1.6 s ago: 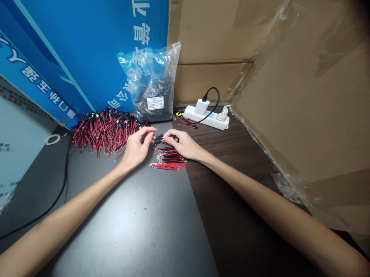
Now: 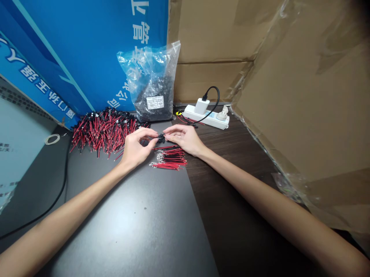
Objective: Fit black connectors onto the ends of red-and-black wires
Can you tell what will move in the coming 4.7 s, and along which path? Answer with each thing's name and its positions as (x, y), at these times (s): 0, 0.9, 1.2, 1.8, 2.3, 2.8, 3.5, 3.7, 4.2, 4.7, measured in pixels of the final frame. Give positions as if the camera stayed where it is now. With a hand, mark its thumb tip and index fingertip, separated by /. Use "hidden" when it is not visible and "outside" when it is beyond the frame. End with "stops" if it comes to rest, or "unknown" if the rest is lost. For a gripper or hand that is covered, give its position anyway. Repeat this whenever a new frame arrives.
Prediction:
small black connector: (158, 137) (158, 136) (159, 136) (160, 138) (153, 135) (149, 132) (149, 132) (150, 132) (149, 133) (146, 131)
left hand: (158, 139)/(159, 137) (159, 139)/(156, 132) (159, 139)/(157, 132) (161, 141)/(159, 134) (155, 138)/(153, 132) (152, 136)/(147, 130) (152, 136)/(148, 130) (152, 136)/(148, 130) (152, 136)/(148, 131) (148, 134)/(142, 129)
right hand: (163, 139)/(163, 134) (164, 137)/(165, 134) (163, 138)/(164, 135) (162, 141)/(163, 136) (165, 133)/(163, 136) (162, 150)/(160, 147) (163, 151)/(164, 152) (162, 146)/(163, 146) (159, 155)/(163, 155) (163, 143)/(166, 145)

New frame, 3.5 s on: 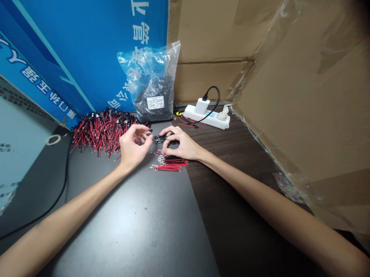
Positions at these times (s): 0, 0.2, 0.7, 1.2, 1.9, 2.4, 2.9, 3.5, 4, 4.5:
small black connector: (150, 132) (150, 132) (150, 133) (146, 131) (141, 129) (141, 129) (142, 129) (142, 131) (160, 135) (160, 137)
short red wire: hidden hidden hidden hidden hidden hidden hidden (173, 132) (170, 132) (165, 140)
left hand: (153, 136)/(149, 131) (153, 136)/(148, 130) (153, 136)/(148, 131) (149, 134)/(143, 129) (143, 131)/(136, 127) (143, 133)/(137, 127) (144, 133)/(139, 128) (145, 133)/(138, 128) (162, 140)/(158, 131) (164, 140)/(156, 132)
right hand: (163, 151)/(164, 152) (163, 147)/(164, 146) (160, 155)/(163, 155) (164, 143)/(166, 145) (166, 140)/(166, 144) (161, 150)/(160, 148) (161, 149)/(162, 152) (167, 131)/(170, 133) (171, 128)/(169, 122) (162, 141)/(163, 142)

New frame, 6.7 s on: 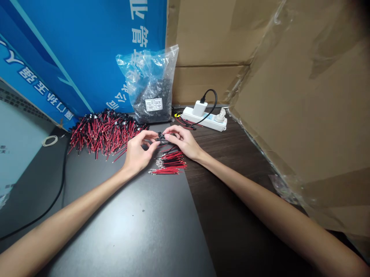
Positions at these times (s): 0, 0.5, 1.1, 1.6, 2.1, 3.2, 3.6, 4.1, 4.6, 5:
right hand: (165, 136)/(163, 137) (162, 137)/(163, 141) (161, 138)/(162, 142) (162, 138)/(162, 142) (161, 140)/(161, 144) (163, 139)/(164, 141) (164, 139)/(165, 141) (164, 140)/(164, 141) (164, 141)/(164, 142) (163, 143)/(163, 144)

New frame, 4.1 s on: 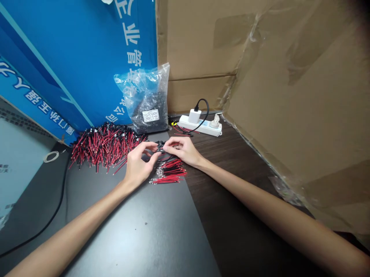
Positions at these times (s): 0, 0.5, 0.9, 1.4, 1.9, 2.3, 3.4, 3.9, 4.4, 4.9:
small black connector: (160, 149) (160, 149) (159, 152) (158, 152) (158, 152) (158, 152) (142, 141) (140, 139) hidden hidden
short red wire: (165, 148) (165, 149) (164, 151) (163, 152) (163, 152) (163, 151) (153, 143) (143, 146) hidden hidden
left hand: (159, 152)/(158, 147) (159, 152)/(158, 146) (157, 153)/(157, 145) (155, 153)/(155, 144) (156, 153)/(155, 144) (160, 153)/(156, 143) (145, 143)/(137, 139) (142, 140)/(142, 134) (150, 147)/(152, 148) (154, 151)/(155, 152)
right hand: (163, 149)/(163, 150) (163, 150)/(163, 151) (162, 152)/(163, 153) (161, 153)/(161, 154) (160, 153)/(160, 155) (160, 151)/(159, 153) (162, 145)/(166, 149) (164, 141)/(165, 150) (163, 154)/(163, 154) (163, 149)/(165, 152)

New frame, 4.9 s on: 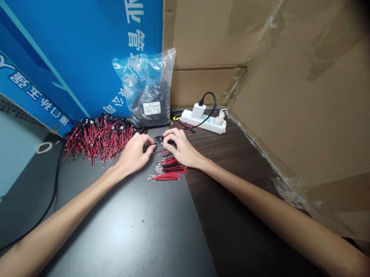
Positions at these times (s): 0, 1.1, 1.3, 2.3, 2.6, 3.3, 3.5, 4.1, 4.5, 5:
left hand: (153, 146)/(154, 147) (160, 147)/(156, 143) (161, 148)/(156, 144) (160, 148)/(156, 144) (159, 147)/(155, 144) (161, 149)/(154, 146) (162, 150)/(155, 146) (158, 147)/(156, 144) stops

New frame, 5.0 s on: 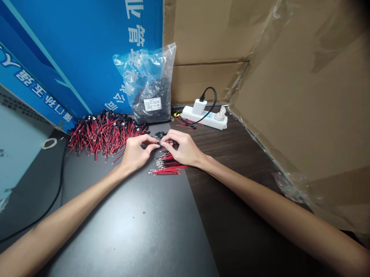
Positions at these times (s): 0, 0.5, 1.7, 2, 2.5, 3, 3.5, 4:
small black connector: (159, 143) (155, 137) (157, 143) (158, 143) (156, 140) stops
left hand: (158, 144)/(159, 144) (153, 139)/(154, 138) (153, 145)/(156, 146) (153, 144)/(155, 144) (154, 141)/(154, 142) (152, 140)/(153, 139) stops
right hand: (163, 143)/(162, 146) (163, 146)/(158, 134) (171, 143)/(162, 138) (164, 148)/(159, 141) (163, 140)/(159, 143) (166, 136)/(162, 138) stops

